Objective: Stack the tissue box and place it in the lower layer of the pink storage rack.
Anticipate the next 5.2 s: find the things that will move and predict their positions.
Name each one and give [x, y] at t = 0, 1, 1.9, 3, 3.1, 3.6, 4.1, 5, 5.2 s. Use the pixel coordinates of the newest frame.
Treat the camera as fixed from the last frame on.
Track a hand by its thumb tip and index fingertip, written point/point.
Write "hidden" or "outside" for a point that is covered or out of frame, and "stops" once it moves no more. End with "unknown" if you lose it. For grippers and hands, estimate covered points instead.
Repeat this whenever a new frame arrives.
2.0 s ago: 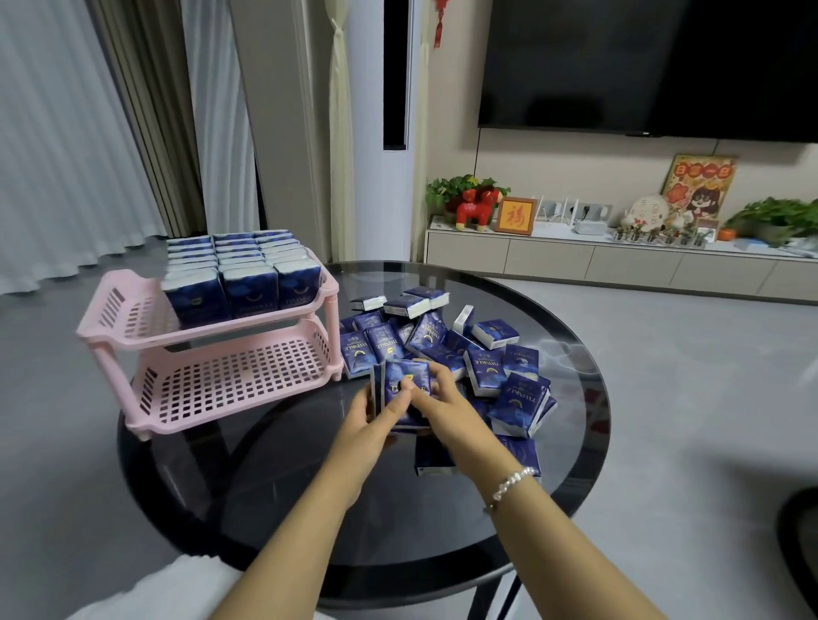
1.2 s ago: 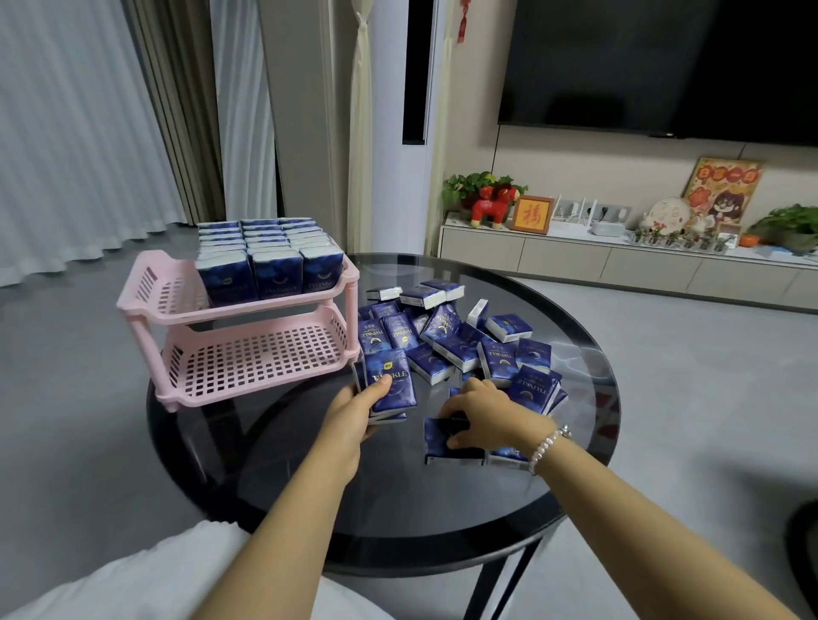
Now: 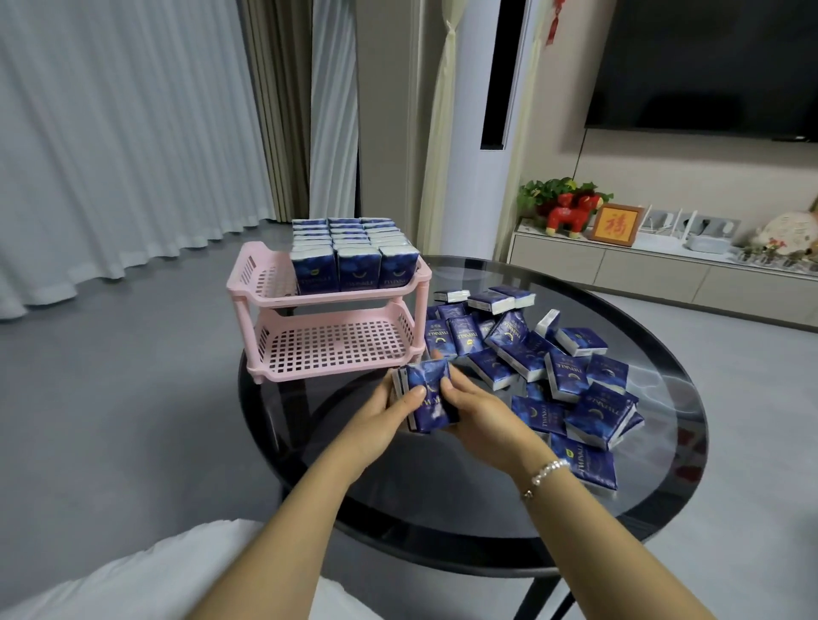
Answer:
stack of blue tissue packs: [417, 396] [413, 413] [288, 237] [278, 250] [280, 252] [273, 250] stops
blue tissue pack: [433, 394] [421, 433] [282, 235] [273, 256] [274, 258] [270, 259] stops
blue tissue pack: [538, 415] hidden hidden hidden hidden hidden hidden [553, 398] [547, 401]
blue tissue pack: [598, 414] [598, 414] [598, 414] [598, 414] [598, 414] [598, 414] [598, 414] [598, 414] [619, 405]
left hand: [430, 387]/[417, 362] [418, 443]/[385, 373] [289, 242]/[275, 184] [271, 263]/[262, 209] [274, 261]/[266, 214] [270, 258]/[253, 208] [331, 237]/[338, 221] [537, 402]/[519, 385] [536, 418]/[514, 392]
right hand: [436, 385]/[420, 356] [433, 439]/[418, 378] [301, 234]/[301, 191] [266, 244]/[268, 216] [268, 243]/[269, 218] [268, 235]/[272, 211] [348, 244]/[344, 232] [575, 421]/[574, 401] [581, 448]/[587, 423]

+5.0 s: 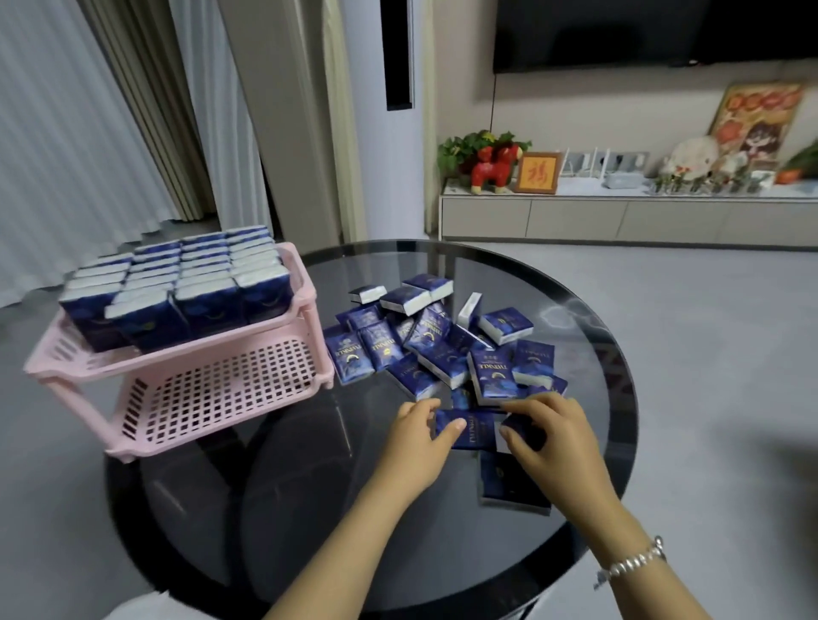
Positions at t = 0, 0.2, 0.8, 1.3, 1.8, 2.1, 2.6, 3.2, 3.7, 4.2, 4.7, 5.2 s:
blue tissue pack: [468, 430] [462, 430] [439, 432] [405, 449] [424, 444] [400, 434] [371, 448] [285, 475] [123, 422] outside [57, 281] hidden
blue tissue pack: [524, 428] [541, 419] [528, 425] [458, 472] [454, 475] [431, 446] [400, 457] [286, 482] [112, 430] outside [44, 287] hidden
blue tissue pack: [511, 483] [511, 483] [511, 483] [511, 483] [511, 483] [512, 490] [488, 500] [326, 478] [133, 425] [17, 318] [68, 321] [69, 326]
left hand: [461, 418]/[443, 397] [463, 435]/[439, 405] [438, 434]/[420, 392] [400, 413]/[409, 415] [450, 470]/[427, 407] [428, 439]/[394, 397] [398, 448]/[360, 408] [286, 458]/[258, 402] [150, 401]/[105, 343] [35, 309]/outside [92, 338]/[67, 277] [105, 329]/[78, 270]
right hand: [502, 434]/[499, 412] [512, 465]/[514, 436] [519, 439]/[535, 396] [478, 440]/[466, 424] [440, 425]/[450, 407] [490, 472]/[486, 433] [462, 484]/[484, 469] [306, 436]/[309, 410] [164, 361]/[160, 331] [17, 280]/[14, 252] [71, 307]/[63, 264] [80, 318]/[82, 284]

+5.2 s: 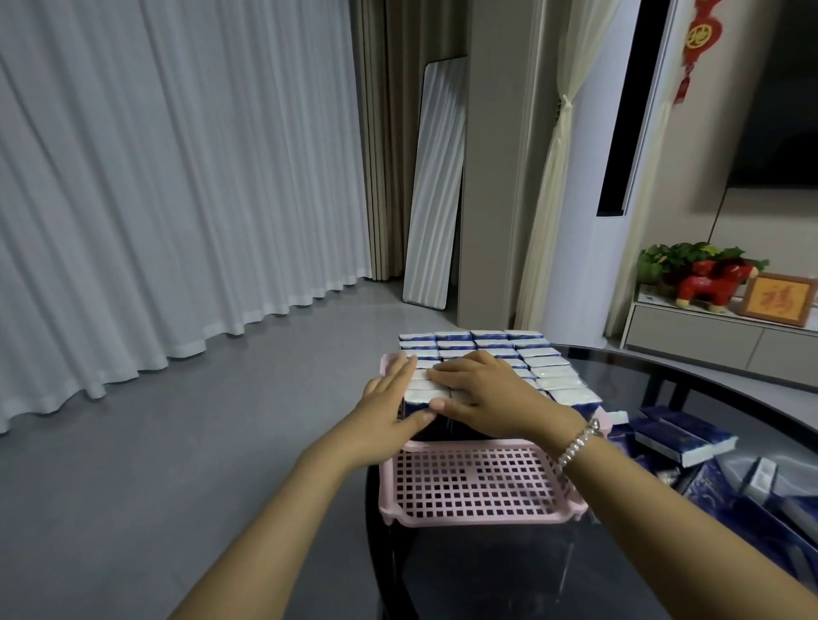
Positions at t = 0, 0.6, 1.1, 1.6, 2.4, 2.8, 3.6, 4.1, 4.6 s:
blue tissue pack: hidden hidden hidden [706, 561] [661, 584] [662, 616] [683, 594] [685, 587] [651, 570]
blue tissue pack: [746, 552] [746, 552] [746, 552] [746, 552] [724, 548] [673, 593] outside outside [690, 593]
blue tissue pack: outside outside outside outside outside outside outside outside [795, 574]
left hand: [436, 411]/[417, 352] [467, 396]/[467, 351] [673, 529]/[673, 504] [727, 566]/[695, 519] [702, 600]/[639, 533] [659, 563]/[629, 544] outside/[686, 562] [707, 616]/[680, 541] [679, 572]/[663, 539]
right hand: [428, 399]/[421, 365] [501, 387]/[485, 362] [723, 535]/[705, 503] [791, 601]/[798, 556] [740, 574]/[732, 546] [699, 614]/[678, 555] outside/[707, 573] outside/[816, 566] [789, 602]/[799, 535]

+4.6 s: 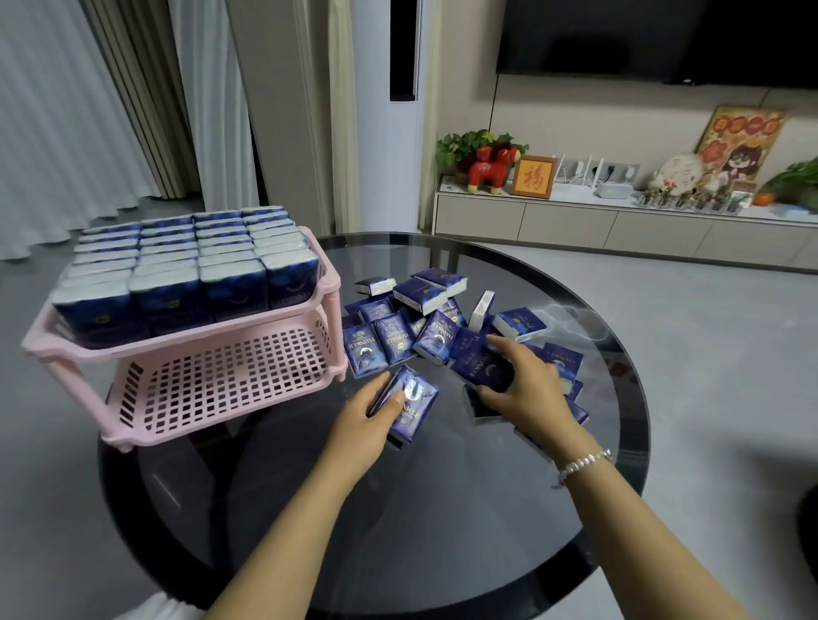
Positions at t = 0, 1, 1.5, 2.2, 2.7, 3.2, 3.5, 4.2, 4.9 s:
blue tissue pack: [387, 398] [398, 399] [390, 398] [279, 363] hidden hidden hidden hidden hidden
blue tissue pack: [410, 404] [404, 412] [397, 408] [282, 369] hidden hidden hidden hidden hidden
blue tissue pack: [483, 364] [410, 434] [406, 429] [288, 401] [294, 342] [302, 333] [300, 331] [300, 332] [299, 337]
left hand: [401, 391]/[397, 370] [402, 445]/[413, 384] [409, 421]/[405, 376] [297, 409]/[266, 362] [303, 351]/[275, 319] [311, 341]/[294, 324] [309, 341]/[288, 323] [312, 342]/[284, 319] [337, 362]/[339, 369]
right hand: [476, 384]/[485, 335] [424, 438]/[412, 374] [414, 422]/[402, 377] [335, 362]/[336, 349] [334, 360]/[334, 350] [335, 361]/[334, 350] [337, 361]/[335, 351] [335, 359]/[336, 349] [379, 343]/[381, 318]

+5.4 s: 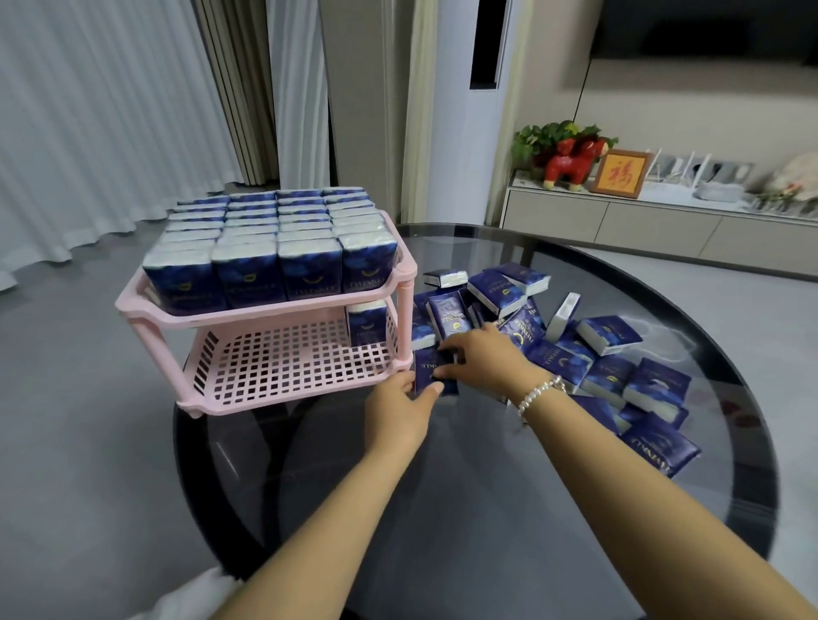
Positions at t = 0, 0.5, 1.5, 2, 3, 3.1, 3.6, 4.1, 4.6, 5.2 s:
blue tissue pack: [435, 371] [440, 409] [414, 407] [433, 435] [404, 431] [402, 432] [394, 431] [393, 442] [393, 449] [385, 416]
blue tissue pack: [515, 342] [515, 342] [479, 406] [469, 409] [416, 396] [415, 398] [409, 398] [406, 404] [404, 405] [403, 391]
blue tissue pack: [449, 316] [449, 316] [449, 316] [449, 316] [449, 316] [438, 316] [422, 337] [457, 420] [483, 446] [412, 409]
left hand: [438, 381]/[433, 378] [450, 421]/[422, 406] [419, 362]/[422, 360] [455, 397]/[461, 375] [414, 387]/[419, 374] [413, 388]/[417, 373] [408, 391]/[413, 375] [407, 395]/[413, 379] [405, 398]/[409, 381] [409, 379]/[397, 366]
right hand: [429, 367]/[438, 342] [515, 367]/[504, 354] [472, 400]/[474, 367] [464, 397]/[460, 355] [456, 340]/[447, 324] [439, 327]/[429, 311] [420, 340]/[404, 323] [463, 415]/[439, 373] [469, 418]/[482, 397] [434, 370]/[415, 378]

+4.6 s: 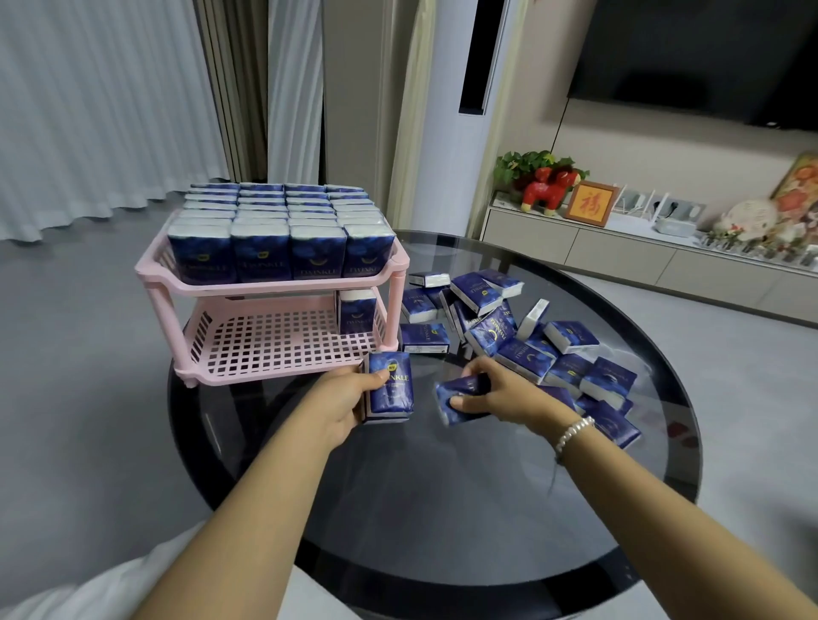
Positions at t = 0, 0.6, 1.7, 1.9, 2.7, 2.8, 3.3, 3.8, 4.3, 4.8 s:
blue tissue pack: [381, 415] [376, 386] [372, 401] [374, 400] [380, 390] [379, 390] [358, 374] [364, 360] [358, 347] [356, 302]
blue tissue pack: [390, 384] [389, 370] [368, 376] [367, 374] [389, 375] [386, 375] [365, 379] [367, 373] [364, 357] [359, 309]
blue tissue pack: [463, 398] [412, 360] [388, 357] [390, 357] [405, 367] [403, 366] [372, 382] [367, 390] [365, 371] [362, 315]
blue tissue pack: [424, 337] [424, 337] [417, 331] [424, 342] [457, 366] [449, 366] [400, 387] [372, 428] [362, 409] [362, 339]
left hand: [391, 376]/[396, 362] [397, 358]/[385, 349] [388, 352]/[387, 346] [389, 353]/[389, 346] [408, 363]/[408, 352] [410, 364]/[410, 354] [398, 395]/[385, 359] [382, 440]/[327, 340] [382, 424]/[350, 339] [372, 361]/[349, 307]
right hand: [447, 397]/[459, 381] [420, 352]/[402, 358] [414, 341]/[437, 322] [420, 352]/[437, 331] [441, 343]/[435, 326] [434, 346]/[431, 332] [407, 382]/[404, 326] [395, 437]/[378, 343] [387, 414]/[374, 341] [390, 335]/[382, 327]

